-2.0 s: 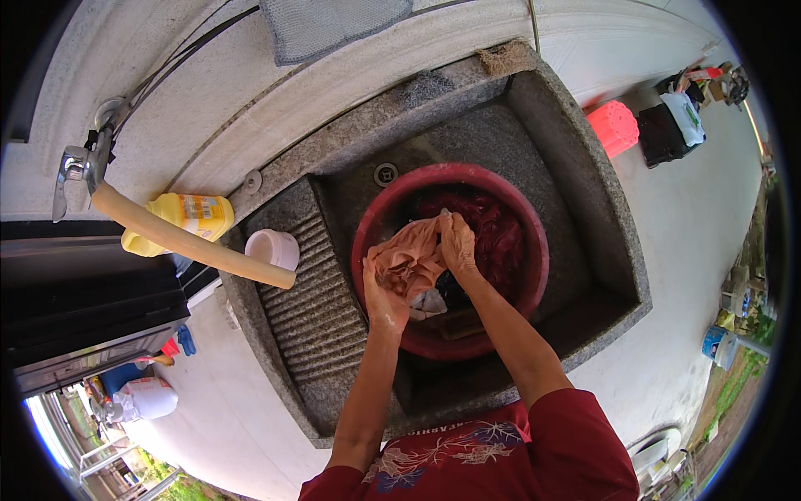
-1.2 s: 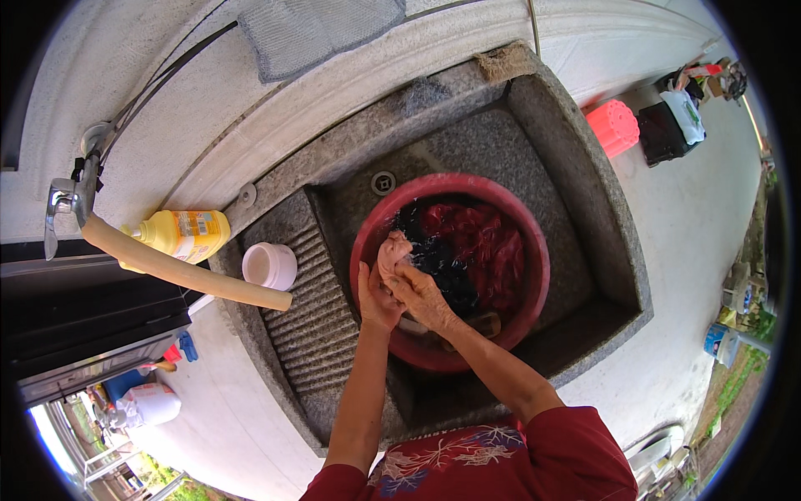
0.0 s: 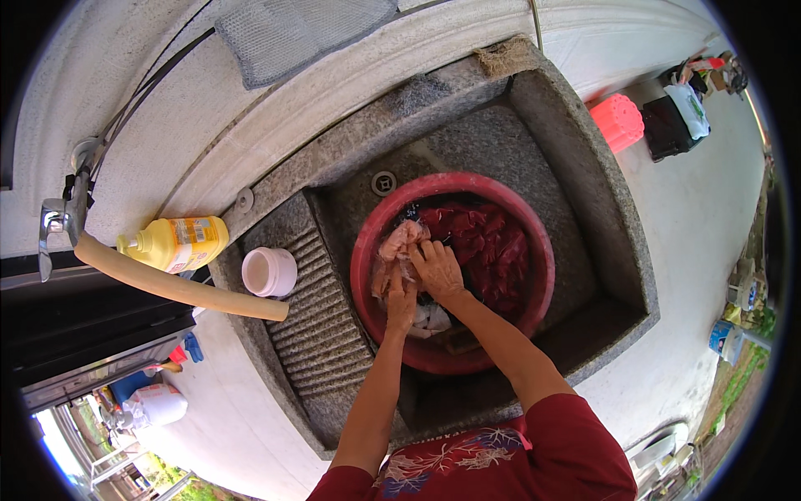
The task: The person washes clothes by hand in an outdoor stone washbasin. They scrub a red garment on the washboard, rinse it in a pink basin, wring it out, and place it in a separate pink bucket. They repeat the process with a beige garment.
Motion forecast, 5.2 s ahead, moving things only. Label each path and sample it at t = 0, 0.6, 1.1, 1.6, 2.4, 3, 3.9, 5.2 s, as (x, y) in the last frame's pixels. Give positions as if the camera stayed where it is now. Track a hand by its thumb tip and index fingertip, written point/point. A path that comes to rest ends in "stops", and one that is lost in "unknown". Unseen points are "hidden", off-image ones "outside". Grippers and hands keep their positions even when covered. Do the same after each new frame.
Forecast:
peach garment: (399, 248) (410, 288) (400, 290) (435, 296) (407, 298) (424, 309) (433, 263) (428, 319)
left hand: (409, 279)/(395, 265) (378, 281)/(399, 266) (391, 282)/(414, 272) (400, 285)/(426, 271) (371, 279)/(392, 285) (401, 285)/(416, 285) (407, 262)/(405, 260) (410, 317)/(415, 303)
right hand: (418, 261)/(415, 241) (368, 323)/(375, 318) (389, 274)/(407, 278) (436, 244)/(438, 256) (404, 313)/(408, 303) (403, 270)/(415, 279) (442, 235)/(440, 234) (419, 296)/(422, 289)

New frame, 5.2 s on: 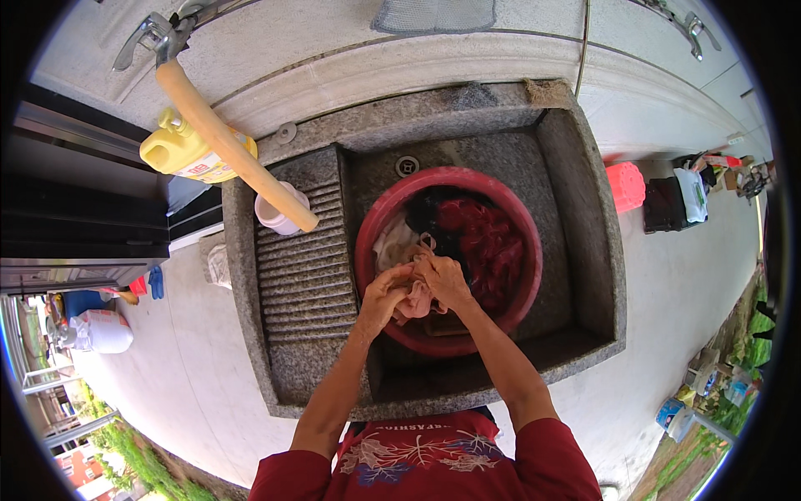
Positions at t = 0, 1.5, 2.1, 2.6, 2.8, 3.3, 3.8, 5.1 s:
peach garment: (417, 293) (419, 262) (417, 245) (404, 267) (417, 287) (418, 289) (413, 252) (413, 285)
left hand: (402, 286)/(410, 275) (375, 266)/(374, 263) (401, 247)/(401, 248) (378, 240)/(400, 233) (395, 246)/(415, 236) (376, 262)/(403, 249) (400, 248)/(383, 245) (381, 251)/(406, 252)
right hand: (414, 270)/(417, 266) (468, 236)/(470, 227) (433, 237)/(431, 228) (371, 267)/(381, 268) (397, 229)/(404, 242) (383, 256)/(393, 247) (429, 235)/(438, 220) (423, 219)/(429, 233)

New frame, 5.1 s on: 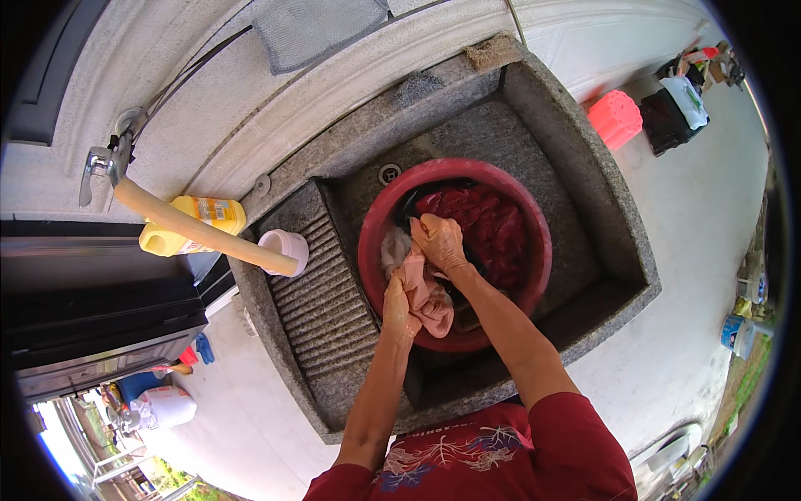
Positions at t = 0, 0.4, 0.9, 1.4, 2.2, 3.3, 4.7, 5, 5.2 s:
peach garment: (424, 289) (414, 259) (403, 274) (404, 291) (431, 237) (388, 218) (384, 226) (427, 243) (414, 269)
left hand: (384, 266)/(410, 258) (399, 264)/(395, 261) (371, 258)/(391, 257) (380, 270)/(386, 263) (413, 256)/(404, 245) (371, 253)/(347, 237) (419, 246)/(392, 215) (369, 256)/(365, 230) (360, 249)/(378, 244)
right hand: (414, 223)/(425, 234) (419, 243)/(415, 228) (374, 306)/(382, 302) (375, 283)/(386, 291) (423, 238)/(421, 217) (438, 210)/(434, 186) (379, 241)/(364, 240) (509, 221)/(496, 222) (473, 250)/(439, 255)

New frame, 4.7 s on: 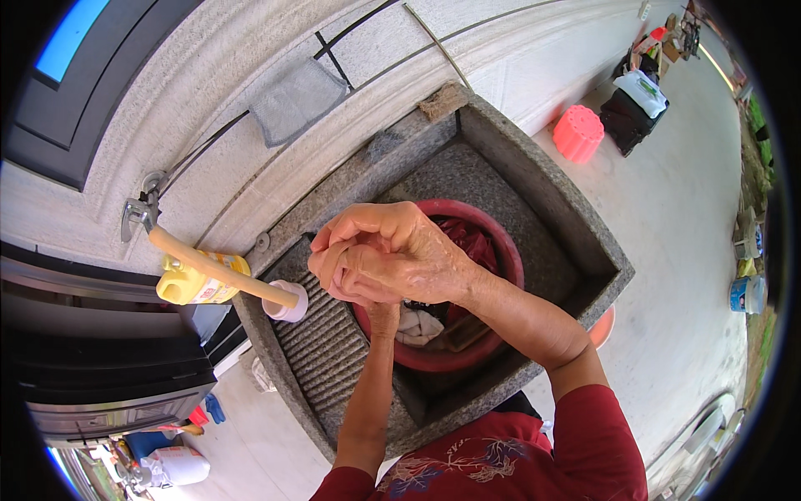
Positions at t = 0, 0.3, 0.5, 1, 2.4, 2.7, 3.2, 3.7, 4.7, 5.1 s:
peach garment: (363, 257) (402, 269) (399, 297) (393, 313) (414, 329) (406, 335) hidden hidden (427, 371) (493, 364)
left hand: (399, 276)/(374, 254) (357, 287)/(352, 266) (351, 285)/(364, 278) (380, 290)/(375, 271) (437, 345)/(436, 319) (431, 341)/(422, 340) (433, 335)/(425, 324) (434, 331)/(423, 310) (435, 384)/(447, 356) (434, 382)/(417, 375)
right hand: (351, 254)/(341, 255) (467, 241)/(456, 243) (448, 275)/(421, 284) (374, 306)/(373, 286) (407, 322)/(397, 315) (381, 343)/(403, 328) (383, 314)/(400, 319) (398, 309)/(406, 314) (399, 359)/(425, 354) (385, 361)/(398, 359)

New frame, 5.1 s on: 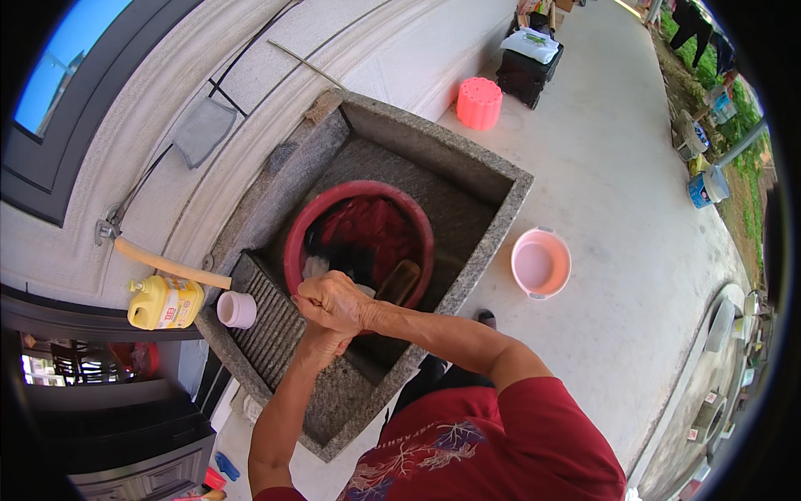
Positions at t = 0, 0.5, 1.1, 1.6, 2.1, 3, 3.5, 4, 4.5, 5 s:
peach garment: (408, 294) (474, 276) (529, 259) (485, 300) (494, 304) (466, 225) (503, 181) (492, 180) stops
light pink plastic basin: (541, 263) (541, 263) (541, 263) (541, 263) (555, 250) (558, 153) (517, 157) stops
beige garment: (315, 268) (315, 268) (315, 268) (315, 268) (315, 268) (315, 268) (315, 268) (315, 268) (315, 268) (337, 289)
left hand: (359, 324)/(342, 321) (394, 279)/(372, 261) (539, 277)/(524, 256) (497, 310)/(488, 302) (507, 314)/(493, 306) (498, 235)/(461, 220) (511, 205)/(491, 158) (405, 255)/(379, 237) (371, 316)/(361, 301) (389, 319)/(383, 310)
right hand: (301, 304)/(315, 304) (351, 264)/(359, 267) (540, 241)/(534, 233) (535, 307)/(530, 316) (555, 277)/(554, 282) (611, 197)/(607, 188) (578, 196)/(577, 190) (584, 192)/(573, 190) (548, 292)/(549, 297) (358, 283)/(349, 272)

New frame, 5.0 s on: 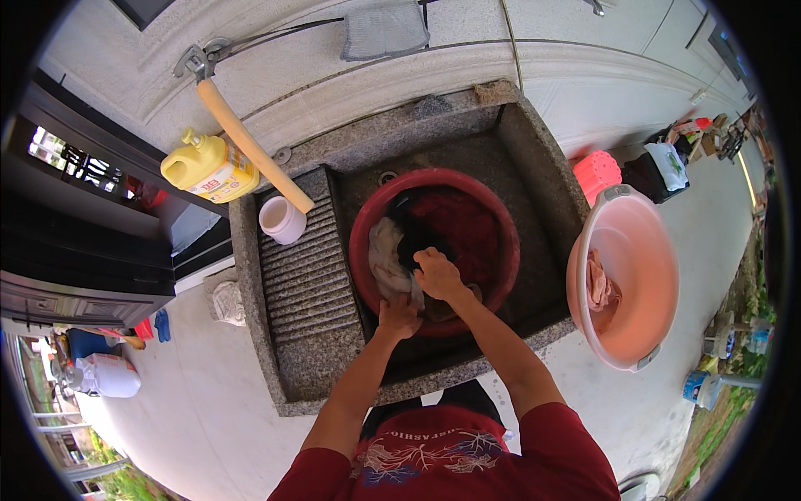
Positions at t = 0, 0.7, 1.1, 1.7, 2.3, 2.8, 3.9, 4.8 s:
beige garment: (390, 263) (395, 259) (378, 275) (408, 237) (409, 248) (397, 261) (315, 311) (332, 320)
left hand: (417, 320)/(415, 307) (389, 277)/(389, 273) (365, 268)/(382, 263) (392, 270)/(366, 260) (400, 280)/(391, 281) (353, 285)/(370, 275) (290, 373)/(297, 361) (350, 342)/(308, 305)
right hand: (416, 274)/(415, 259) (416, 260)/(412, 247) (354, 310)/(357, 301) (437, 220)/(437, 207) (415, 227)/(417, 224) (435, 230)/(435, 228) (340, 237)/(333, 240) (318, 264)/(322, 255)

